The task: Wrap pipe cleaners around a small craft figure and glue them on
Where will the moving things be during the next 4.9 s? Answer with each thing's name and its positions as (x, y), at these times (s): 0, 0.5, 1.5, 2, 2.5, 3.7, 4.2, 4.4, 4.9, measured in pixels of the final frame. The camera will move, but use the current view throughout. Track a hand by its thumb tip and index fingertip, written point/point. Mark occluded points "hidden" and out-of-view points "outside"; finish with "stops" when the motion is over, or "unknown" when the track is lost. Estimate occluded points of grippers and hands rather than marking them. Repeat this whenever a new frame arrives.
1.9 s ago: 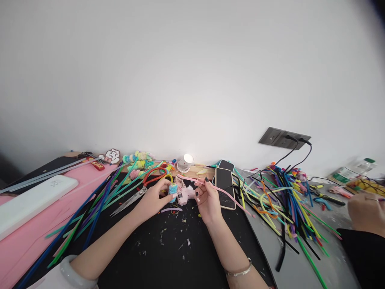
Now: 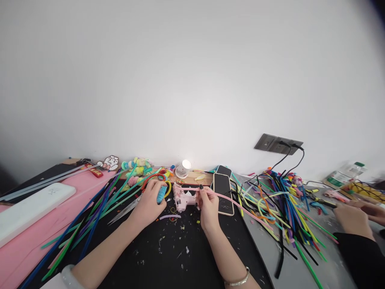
pink pipe cleaner: (224, 197) (218, 196) (213, 204) (217, 193) (218, 191) (220, 195) (212, 227) (204, 231) (206, 232)
small blue craft figure: (161, 194) (159, 214) stops
left hand: (161, 199)/(167, 188) (171, 190)/(172, 194) (172, 190)/(168, 199) (183, 222)/(174, 229) (175, 203)/(178, 207) (176, 198)/(176, 205) (172, 190)/(171, 196) (172, 190)/(171, 197) (174, 192)/(173, 200)
right hand: (201, 186)/(198, 195) (192, 190)/(189, 192) (180, 199)/(180, 211) (187, 194)/(189, 208) (191, 192)/(191, 204) (190, 193)/(192, 204) (180, 203)/(178, 211) (180, 204)/(176, 209) (180, 203)/(179, 212)

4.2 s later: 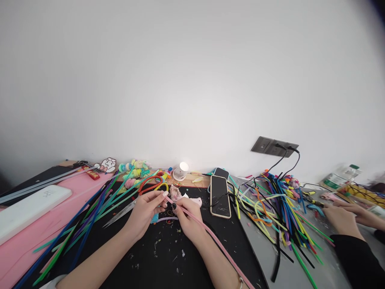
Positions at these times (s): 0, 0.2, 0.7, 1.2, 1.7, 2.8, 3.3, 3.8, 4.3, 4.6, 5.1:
pink pipe cleaner: (208, 230) (200, 233) (201, 235) (200, 233) (208, 192) (220, 209) (217, 227) (213, 189) (223, 208) (222, 221) (220, 219)
left hand: (168, 193)/(168, 198) (168, 192)/(167, 199) (170, 194)/(169, 202) (168, 193)/(168, 200) (178, 211)/(168, 222) (174, 201)/(174, 206) (168, 195)/(166, 203) (181, 219)/(171, 227) (178, 206)/(178, 206) (172, 197)/(172, 204) (175, 199)/(167, 212)
right hand: (176, 205)/(174, 213) (176, 207)/(172, 212) (176, 205)/(175, 215) (176, 203)/(175, 214) (188, 195)/(189, 207) (186, 197)/(183, 206) (179, 202)/(175, 211) (182, 199)/(185, 214) (187, 195)/(185, 208) (180, 199)/(176, 209) (182, 198)/(182, 213)

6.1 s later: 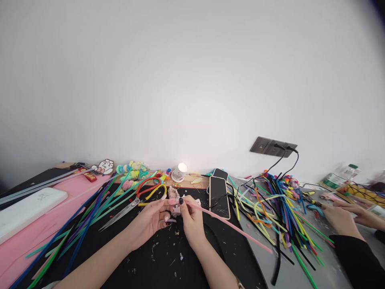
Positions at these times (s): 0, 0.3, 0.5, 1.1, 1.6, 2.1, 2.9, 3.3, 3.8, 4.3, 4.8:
pink pipe cleaner: (223, 220) (218, 223) (214, 222) (192, 187) (210, 190) (201, 195) (201, 185) (202, 180) (206, 182) (201, 181) (172, 159)
left hand: (169, 197)/(174, 202) (172, 201)/(172, 207) (172, 201)/(168, 211) (182, 225)/(171, 232) (175, 207)/(171, 214) (173, 211)/(170, 215) (177, 212)/(174, 208) (176, 214)/(175, 210) (173, 210)/(174, 204) (170, 202)/(170, 198) (157, 194)/(157, 189)
right hand: (181, 200)/(177, 210) (178, 202)/(174, 211) (176, 203)/(173, 212) (174, 205)/(177, 222) (181, 199)/(181, 212) (180, 200)/(182, 213) (181, 201)/(182, 208) (181, 200)/(181, 205) (182, 198)/(182, 203) (188, 195)/(185, 202) (186, 211)/(183, 195)

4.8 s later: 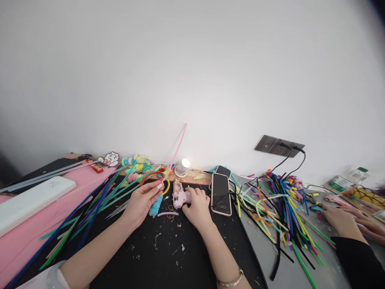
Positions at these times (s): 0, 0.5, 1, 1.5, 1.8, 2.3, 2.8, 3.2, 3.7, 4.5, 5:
pink pipe cleaner: (176, 154) (174, 151) (175, 153) (175, 153) (175, 152) (174, 153) (178, 155) (178, 155) (179, 155) (180, 150) (214, 188)
pale pink hot glue gun: (181, 197) (189, 190) (185, 191) (186, 191) (186, 191) (186, 191) (188, 190) (189, 190) (192, 189) (182, 198) (181, 202)
left hand: (161, 188)/(161, 182) (159, 187)/(159, 180) (162, 188)/(162, 182) (161, 189)/(162, 182) (162, 188)/(162, 182) (160, 188)/(161, 182) (163, 190)/(163, 184) (165, 190)/(164, 184) (166, 190)/(165, 186) (165, 188)/(164, 184) (173, 201)/(176, 203)
right hand: (188, 205)/(186, 190) (185, 196)/(181, 190) (181, 199)/(177, 192) (181, 197)/(177, 188) (181, 199)/(177, 192) (181, 199)/(177, 192) (182, 197)/(178, 189) (183, 197)/(179, 188) (185, 194)/(182, 190) (192, 207)/(185, 193) (192, 191)/(193, 196)

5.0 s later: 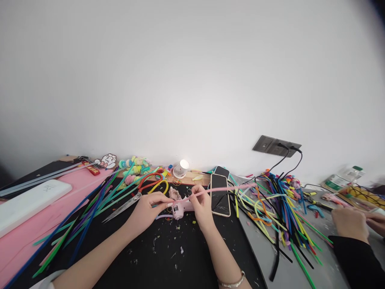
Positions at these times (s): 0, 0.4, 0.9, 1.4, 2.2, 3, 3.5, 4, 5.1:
pink pipe cleaner: (213, 189) (214, 195) (208, 196) (203, 200) (202, 212) (204, 230) (206, 234) (204, 236) (201, 243)
left hand: (172, 202)/(175, 204) (171, 198)/(171, 192) (168, 193)/(166, 189) (166, 192)/(165, 187) (169, 195)/(169, 191) (170, 196)/(169, 192) (170, 196)/(169, 192) (171, 195)/(167, 193) (172, 198)/(163, 198)
right hand: (190, 192)/(191, 197) (190, 191)/(194, 202) (183, 195)/(186, 205) (176, 199)/(181, 211) (173, 208)/(176, 219) (172, 209)/(176, 218) (173, 210)/(177, 218) (172, 209)/(175, 218) (170, 211)/(173, 220)

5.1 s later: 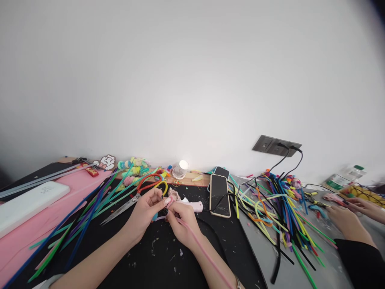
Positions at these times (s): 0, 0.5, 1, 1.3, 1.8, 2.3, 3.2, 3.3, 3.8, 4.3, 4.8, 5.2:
pink pipe cleaner: (200, 245) (198, 245) (196, 245) (196, 243) (203, 185) (208, 183) (207, 182) (206, 182) (205, 184) (209, 191) (209, 190) (204, 191)
left hand: (171, 199)/(162, 199) (171, 198)/(161, 199) (170, 198)/(162, 200) (169, 196)/(162, 198) (170, 198)/(165, 197) (171, 201)/(169, 194) stops
right hand: (169, 212)/(172, 221) (169, 212)/(172, 222) (169, 211)/(172, 221) (169, 210)/(171, 220) (182, 196)/(182, 204) (187, 194)/(188, 204) (185, 195)/(187, 205) (185, 195)/(187, 205) (183, 196)/(185, 207) (180, 199)/(182, 211) (178, 200)/(180, 212) (177, 202)/(179, 213)

